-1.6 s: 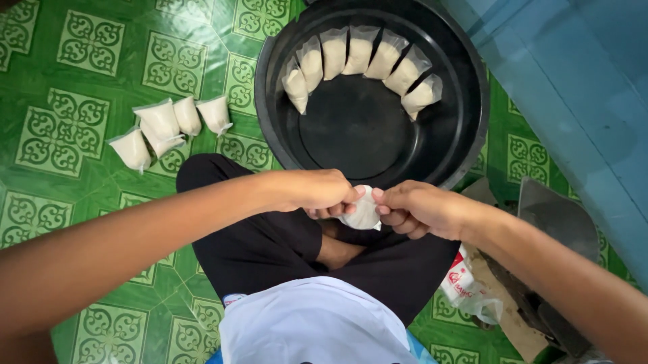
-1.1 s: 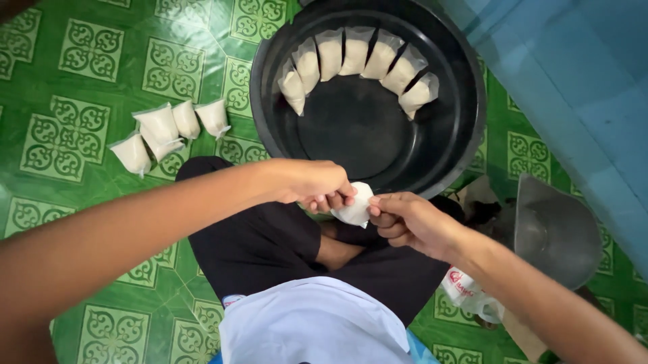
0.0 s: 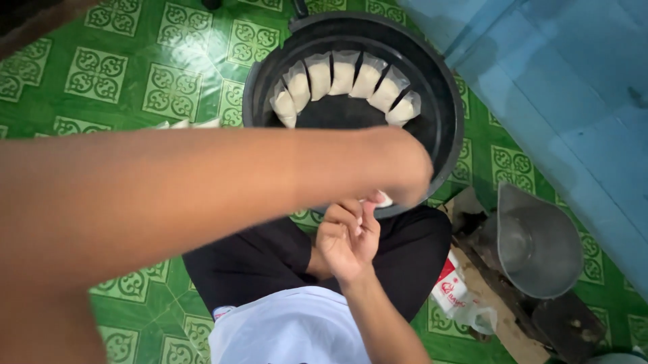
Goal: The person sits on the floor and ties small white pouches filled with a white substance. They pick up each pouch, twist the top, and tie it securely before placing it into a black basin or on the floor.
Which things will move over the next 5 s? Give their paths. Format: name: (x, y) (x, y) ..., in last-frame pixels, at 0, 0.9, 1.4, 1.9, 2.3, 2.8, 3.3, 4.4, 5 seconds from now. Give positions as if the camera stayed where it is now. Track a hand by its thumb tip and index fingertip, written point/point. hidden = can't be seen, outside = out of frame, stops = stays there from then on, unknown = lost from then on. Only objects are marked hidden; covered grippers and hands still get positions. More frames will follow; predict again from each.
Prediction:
small white filled plastic pouch: (383, 199) (371, 259) (360, 237) (345, 190) (343, 214) (340, 250) (335, 195) (323, 205) (323, 205)
left hand: (393, 195)/(387, 186) (350, 247)/(337, 253) (333, 231)/(317, 240) (348, 178)/(337, 176) (397, 179)/(388, 189) (328, 228)/(325, 229) (323, 188)/(320, 197) (324, 202)/(323, 196) (319, 193)/(318, 192)
right hand: (373, 197)/(369, 214) (377, 224)/(378, 225) (384, 232)/(405, 237) (367, 186)/(361, 196) (371, 191)/(373, 206) (367, 214)/(364, 213) (349, 184)/(355, 196) (335, 193)/(333, 204) (335, 192)/(338, 178)

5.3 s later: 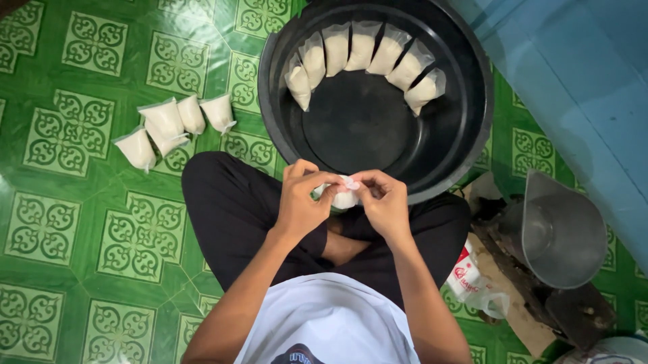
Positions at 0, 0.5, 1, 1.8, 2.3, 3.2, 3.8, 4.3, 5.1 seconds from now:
left hand: (346, 186)/(341, 185) (348, 183)/(339, 179) (339, 182)/(340, 168) (342, 193)/(338, 177) (351, 190)/(356, 186) (332, 173)/(332, 179) (342, 182)/(341, 182) (352, 182)/(346, 190) (350, 171)/(339, 182)
right hand: (351, 183)/(349, 177) (344, 193)/(345, 179) (350, 180)/(347, 186) (352, 187)/(359, 193) (353, 197)/(353, 199) (358, 195)/(366, 197) (357, 195)/(357, 190) (354, 195)/(359, 194) (360, 195)/(364, 202)

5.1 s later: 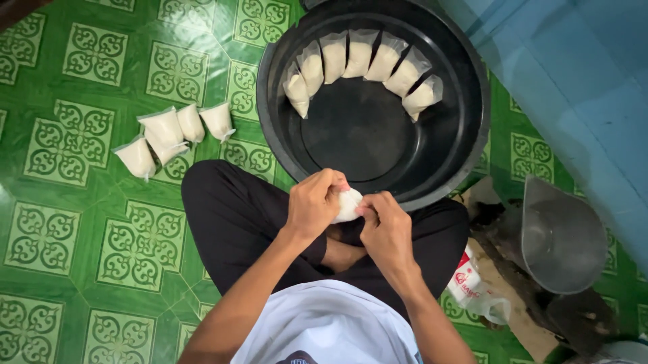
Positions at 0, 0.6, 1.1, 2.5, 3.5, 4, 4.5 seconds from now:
left hand: (348, 179)/(337, 190) (354, 201)/(353, 195) (343, 197)/(344, 211) (353, 208)/(343, 195) (353, 200)/(352, 198) (357, 205)/(349, 184) (349, 199)/(348, 173)
right hand: (358, 203)/(362, 210) (361, 199)/(362, 201) (360, 194)/(364, 201) (355, 200)/(361, 211) (356, 196)/(355, 192) (354, 196)/(353, 191) (361, 195)/(355, 201)

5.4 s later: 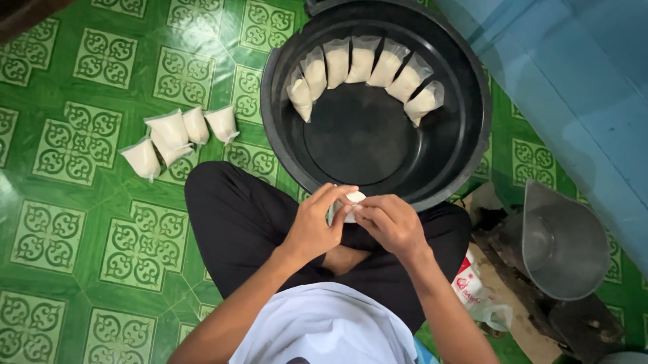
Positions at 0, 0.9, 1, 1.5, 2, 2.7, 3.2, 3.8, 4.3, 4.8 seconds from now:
small white filled plastic pouch: (350, 205) (353, 207) (353, 208) (349, 206) (349, 209) (348, 195) (379, 168) (378, 136) (263, 124) (224, 116)
left hand: (350, 206)/(357, 192) (343, 204)/(336, 205) (345, 204)/(336, 202) (346, 202)/(348, 194) (346, 198)/(340, 199) (358, 214)/(348, 177) (318, 222)/(290, 183) (192, 223)/(168, 227) (187, 226)/(162, 234) (195, 225)/(165, 230)
right hand: (354, 211)/(361, 214) (358, 211)/(365, 214) (359, 211)/(366, 214) (359, 206)/(362, 207) (355, 208)/(362, 213) (372, 210)/(346, 243) (378, 172)/(373, 149) (386, 111)/(348, 115) (232, 125)/(226, 118) (191, 120)/(217, 97)

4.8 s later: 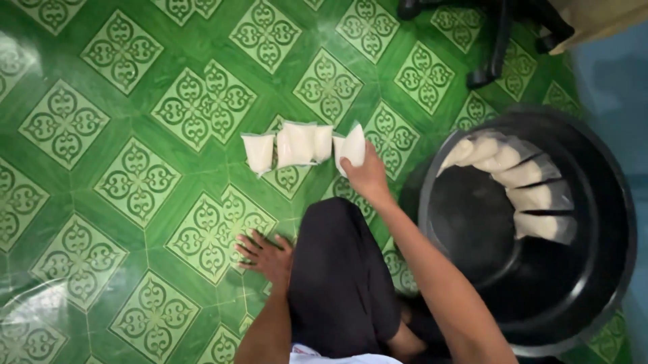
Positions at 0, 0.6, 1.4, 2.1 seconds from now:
small white filled plastic pouch: (350, 150) (332, 146) (338, 125) (338, 125)
right hand: (341, 156)/(366, 140) (321, 165)/(339, 135) (377, 187)/(374, 175) (446, 182)/(453, 174)

